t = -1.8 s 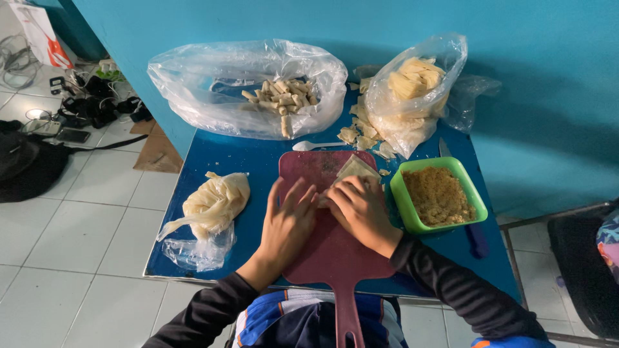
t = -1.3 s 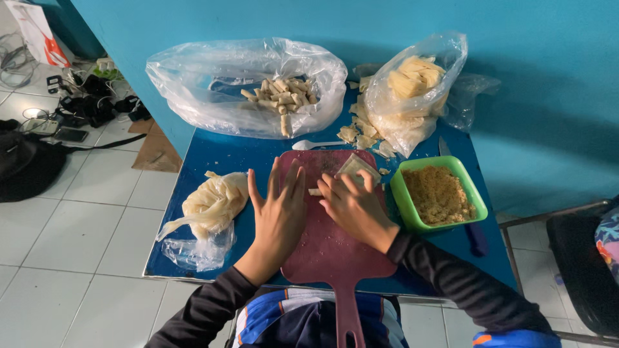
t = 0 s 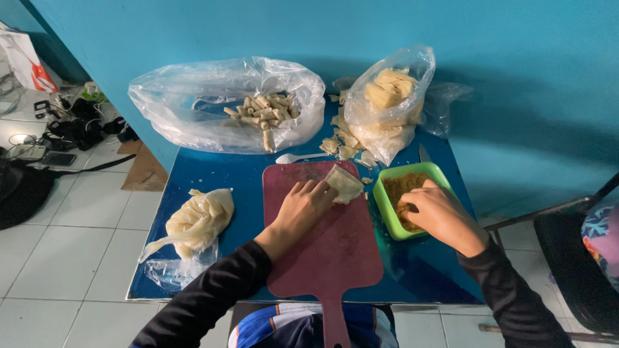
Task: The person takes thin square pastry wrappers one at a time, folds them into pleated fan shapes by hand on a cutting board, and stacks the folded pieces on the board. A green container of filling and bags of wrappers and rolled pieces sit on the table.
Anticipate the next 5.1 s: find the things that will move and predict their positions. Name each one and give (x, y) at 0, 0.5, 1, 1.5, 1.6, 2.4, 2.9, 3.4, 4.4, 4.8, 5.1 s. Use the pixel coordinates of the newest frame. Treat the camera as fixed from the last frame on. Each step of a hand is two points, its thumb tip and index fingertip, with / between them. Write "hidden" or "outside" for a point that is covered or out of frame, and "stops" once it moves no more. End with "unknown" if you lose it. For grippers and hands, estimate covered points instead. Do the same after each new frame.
thin pastry wrapper for a filled roll: (343, 184) (280, 213) (246, 247) (213, 243) (209, 241) (217, 240) (218, 236) (213, 237) (211, 231) stops
left hand: (323, 201)/(332, 190) (271, 224)/(279, 208) (235, 257)/(240, 234) (243, 259)/(217, 246) (241, 252)/(214, 245) (228, 246)/(220, 236) (235, 248)/(231, 242) (230, 258)/(236, 242) (237, 247)/(231, 236) (222, 261)/(228, 245) (221, 263)/(230, 249)
right hand: (407, 212)/(403, 203) (371, 222)/(372, 217) (330, 214)/(334, 213) (244, 255)/(239, 243) (244, 254)/(237, 242) (263, 244)/(264, 236) (264, 243)/(270, 236) (256, 242)/(259, 235) (251, 246)/(245, 238) (260, 250)/(244, 239) (259, 251)/(242, 241)

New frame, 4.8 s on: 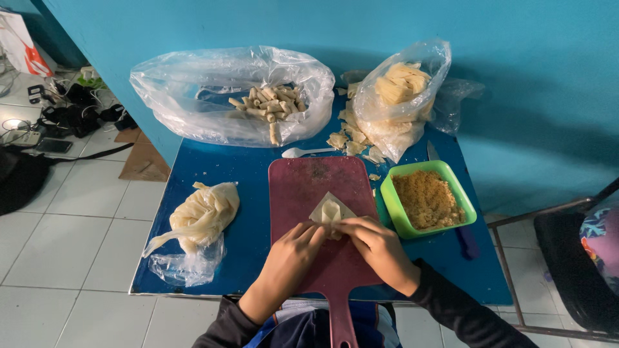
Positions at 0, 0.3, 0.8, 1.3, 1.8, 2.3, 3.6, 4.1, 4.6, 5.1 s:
thin pastry wrapper for a filled roll: (331, 217) (330, 216) (330, 215) (330, 216) (331, 216) (332, 212) (333, 210) (333, 208) (326, 209) (324, 206)
left hand: (316, 246)/(324, 231) (318, 248)/(328, 234) (326, 248)/(324, 233) (326, 233)/(320, 228) (322, 242)/(327, 231) (323, 230)/(324, 221) (320, 230)/(326, 218) (323, 226)/(326, 198) (309, 222)/(311, 210) (315, 223)/(314, 201)
right hand: (352, 236)/(338, 225) (351, 237)/(337, 227) (339, 244)/(338, 232) (342, 233)/(337, 225) (344, 237)/(339, 230) (338, 232)/(340, 222) (342, 225)/(342, 216) (351, 231)/(340, 214) (332, 221)/(332, 211) (331, 219)/(326, 202)

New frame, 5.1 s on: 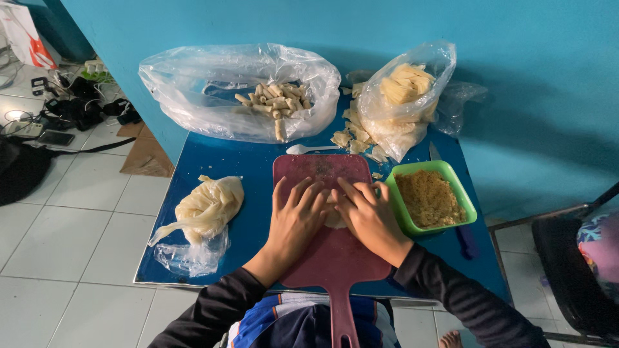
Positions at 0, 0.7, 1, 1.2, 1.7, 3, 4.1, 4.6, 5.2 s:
thin pastry wrapper for a filled roll: (332, 198) (280, 115) (244, 117) stops
thin pastry wrapper for a filled roll: (335, 220) (331, 213) (331, 212) (335, 217) (335, 219) (320, 216) (328, 219) stops
left hand: (324, 213)/(324, 191) (318, 230)/(324, 213) (321, 234)/(329, 220) (325, 236)/(332, 226) (327, 244)/(335, 228) (309, 227)/(300, 220) (314, 228)/(319, 212) (316, 224)/(313, 208) (311, 226)/(315, 218)
right hand: (340, 209)/(336, 192) (333, 149)/(335, 123) (397, 170)/(399, 164) (403, 207)/(402, 198) (408, 207)/(405, 203) (326, 223)/(324, 216) (337, 230)/(346, 224) (325, 230)/(328, 215) (335, 226)/(331, 216)

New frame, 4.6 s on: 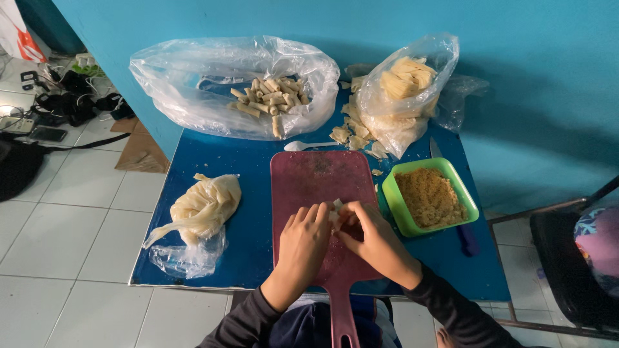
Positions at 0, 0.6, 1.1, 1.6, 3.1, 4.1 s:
right hand: (339, 233)/(342, 216) (350, 228)/(346, 217) (350, 227)/(346, 219) (349, 240)/(335, 224) (341, 229)/(343, 222) (342, 229)/(340, 218)

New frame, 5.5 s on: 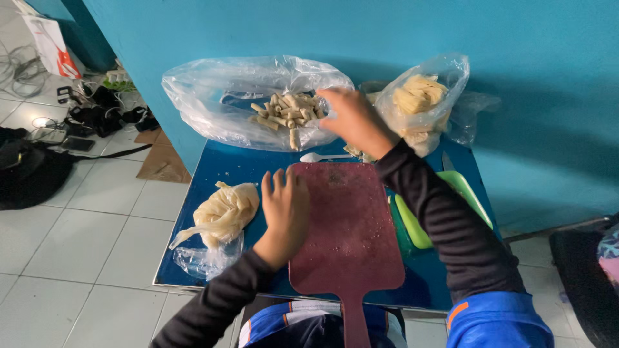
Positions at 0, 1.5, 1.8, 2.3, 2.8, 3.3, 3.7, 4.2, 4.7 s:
stack of square pastry wrappers: hidden (456, 67) (424, 144) (346, 180) (356, 195) (348, 187) (344, 187) (338, 204) (320, 214)
single translucent square wrapper: hidden hidden hidden hidden hidden hidden hidden (343, 191) (328, 198)
left hand: (299, 187)/(295, 176) (317, 107)/(317, 76) (378, 198)/(385, 177) (323, 184)/(345, 169) (337, 212)/(359, 182) (322, 193)/(345, 180) (322, 187)/(327, 166) (325, 191)/(345, 189) (321, 188)/(337, 194)
right hand: (320, 122)/(318, 94) (447, 62)/(455, 57) (418, 149)/(425, 134) (347, 201)/(348, 186) (359, 209)/(359, 204) (347, 214)/(354, 193) (356, 191)/(352, 174) (353, 188)/(354, 183) (331, 209)/(332, 204)

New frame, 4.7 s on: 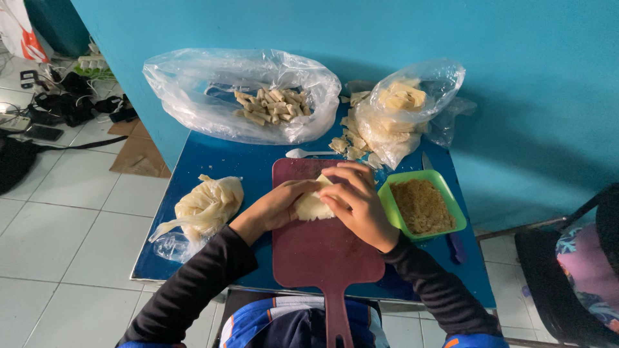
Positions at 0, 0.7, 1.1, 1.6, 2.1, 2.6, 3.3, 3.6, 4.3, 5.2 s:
stack of square pastry wrappers: (312, 204) (235, 140) (256, 146) (262, 147) (263, 149) (267, 149) (289, 159) (288, 160) (288, 169) (262, 195)
single translucent square wrapper: (322, 188) (275, 198) (277, 193) (278, 186) (276, 184) (273, 183) (288, 191) stops
left hand: (313, 179)/(329, 185) (215, 133)/(232, 127) (238, 136)/(255, 133) (244, 139)/(259, 135) (246, 140)/(260, 136) (248, 141)/(262, 137) (279, 163)/(295, 144) (283, 166)/(300, 150) (287, 168)/(297, 155) (278, 158)/(290, 156)
right hand: (325, 198)/(326, 192) (284, 182)/(279, 178) (288, 182)/(287, 174) (292, 174)/(287, 174) (284, 191)/(285, 184) (280, 183)/(280, 181) (294, 172)/(292, 164) (295, 169)/(294, 165) (311, 155)/(310, 155) (301, 162)/(298, 150)

